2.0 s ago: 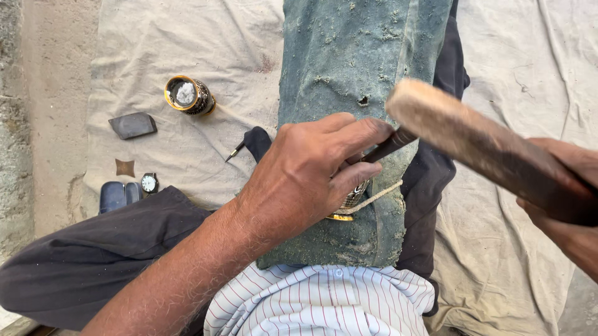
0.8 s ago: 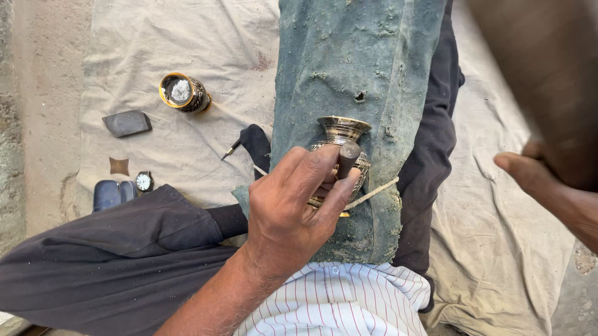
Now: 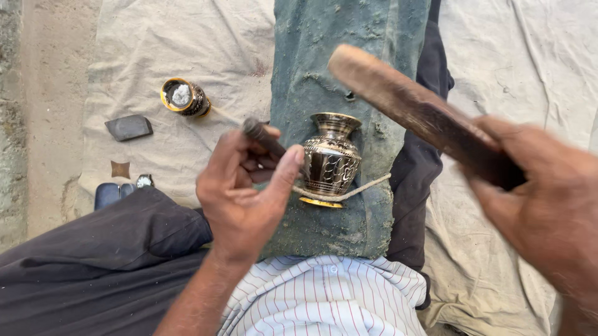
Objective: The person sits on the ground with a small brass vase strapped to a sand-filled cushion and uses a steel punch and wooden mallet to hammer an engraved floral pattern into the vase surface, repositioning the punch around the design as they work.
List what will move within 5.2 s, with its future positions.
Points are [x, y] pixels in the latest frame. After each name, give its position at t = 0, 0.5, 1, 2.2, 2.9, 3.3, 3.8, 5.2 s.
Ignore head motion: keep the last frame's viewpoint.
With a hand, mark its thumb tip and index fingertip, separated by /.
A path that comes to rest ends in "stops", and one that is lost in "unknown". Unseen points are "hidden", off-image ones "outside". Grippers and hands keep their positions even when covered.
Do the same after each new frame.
wooden mallet stick: [435, 119] [398, 142] [406, 145] [511, 140] [568, 134] [533, 80] [548, 73] [438, 103]
steel punch: [271, 144] [282, 141] [268, 141] [369, 136] [350, 130] [347, 129] [345, 130] [319, 142]
engraved black and brass vase: [330, 161] [328, 160] [321, 160] stops
left hand: [294, 152]/[277, 135] [294, 159]/[290, 135] [286, 151]/[281, 127] [356, 156]/[383, 117] [345, 158]/[354, 108] [346, 154]/[354, 108] [342, 157]/[347, 116] [328, 162]/[316, 130]
right hand: [466, 178]/[476, 141] [368, 201]/[377, 165] [374, 199]/[381, 166] [511, 182]/[522, 162] [522, 157]/[532, 131] [531, 155]/[535, 129] [525, 147]/[528, 123] [485, 99]/[481, 81]

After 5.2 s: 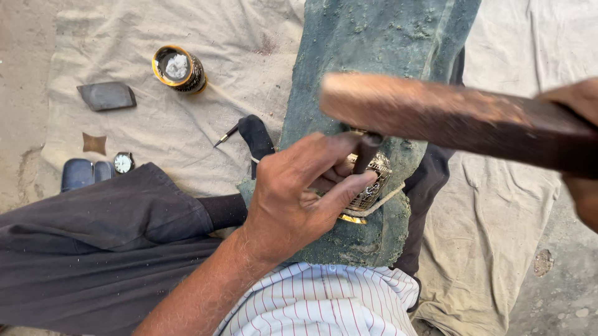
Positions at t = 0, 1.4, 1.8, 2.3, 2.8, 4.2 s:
wooden mallet stick: [477, 121] [509, 99] [523, 142] [546, 212] [563, 310] [548, 303]
steel punch: [363, 158] [387, 142] [409, 157] [428, 187] [429, 189] [424, 205]
left hand: [371, 180]/[363, 144] [385, 173]/[392, 121] [398, 183]/[419, 136] [399, 185]/[450, 165] [399, 206]/[458, 172] [392, 213]/[438, 192]
right hand: [532, 127]/[528, 105] [558, 148]/[576, 126] [555, 179]/[567, 174] [479, 259]/[505, 243] [493, 284]/[502, 285] [458, 296]/[494, 289]

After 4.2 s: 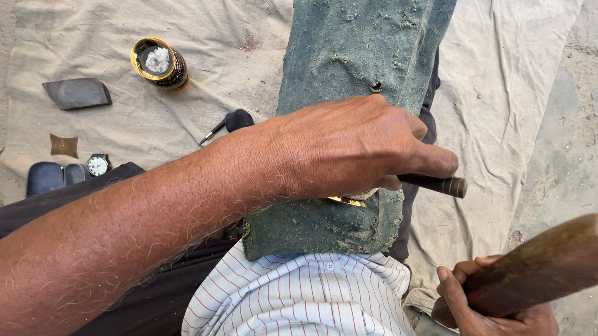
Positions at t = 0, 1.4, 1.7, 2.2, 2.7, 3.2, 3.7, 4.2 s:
wooden mallet stick: [533, 273] [497, 245] [486, 197] [453, 188] [435, 190] [429, 184] [435, 187] [427, 184]
steel punch: [425, 182] [440, 142] [317, 128] [308, 129] [296, 124] [304, 125] [309, 129] [309, 116]
engraved black and brass vase: [350, 197] [350, 197] [354, 156] [352, 156] [348, 156] [352, 156] stops
left hand: [394, 193]/[439, 168] [395, 159]/[430, 136] [323, 152]/[326, 123] [318, 150]/[320, 125] [309, 147]/[309, 122] [316, 149]/[316, 124] [319, 153]/[317, 131] [324, 139]/[320, 117]
right hand: [451, 275]/[483, 265] [424, 244]/[446, 237] [397, 234]/[416, 207] [384, 220]/[403, 194] [384, 215]/[397, 188] [382, 210]/[391, 179] [388, 209]/[399, 183] [383, 204]/[394, 182]

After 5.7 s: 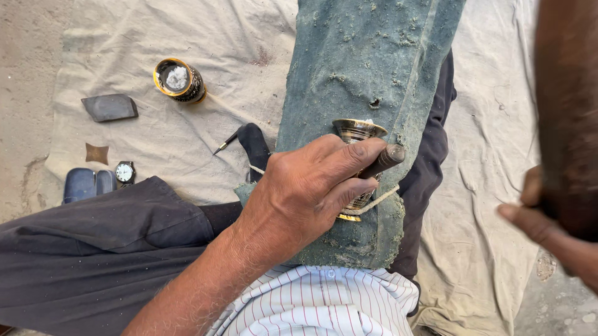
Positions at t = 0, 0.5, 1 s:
wooden mallet stick: [568, 117] [447, 103] [418, 83]
steel punch: [378, 164] [340, 165] [317, 168]
left hand: [375, 186]/[383, 140] [354, 185]/[339, 162] [344, 176]/[323, 172]
right hand: [489, 209]/[513, 165] [498, 170]/[491, 107] [474, 128]/[477, 76]

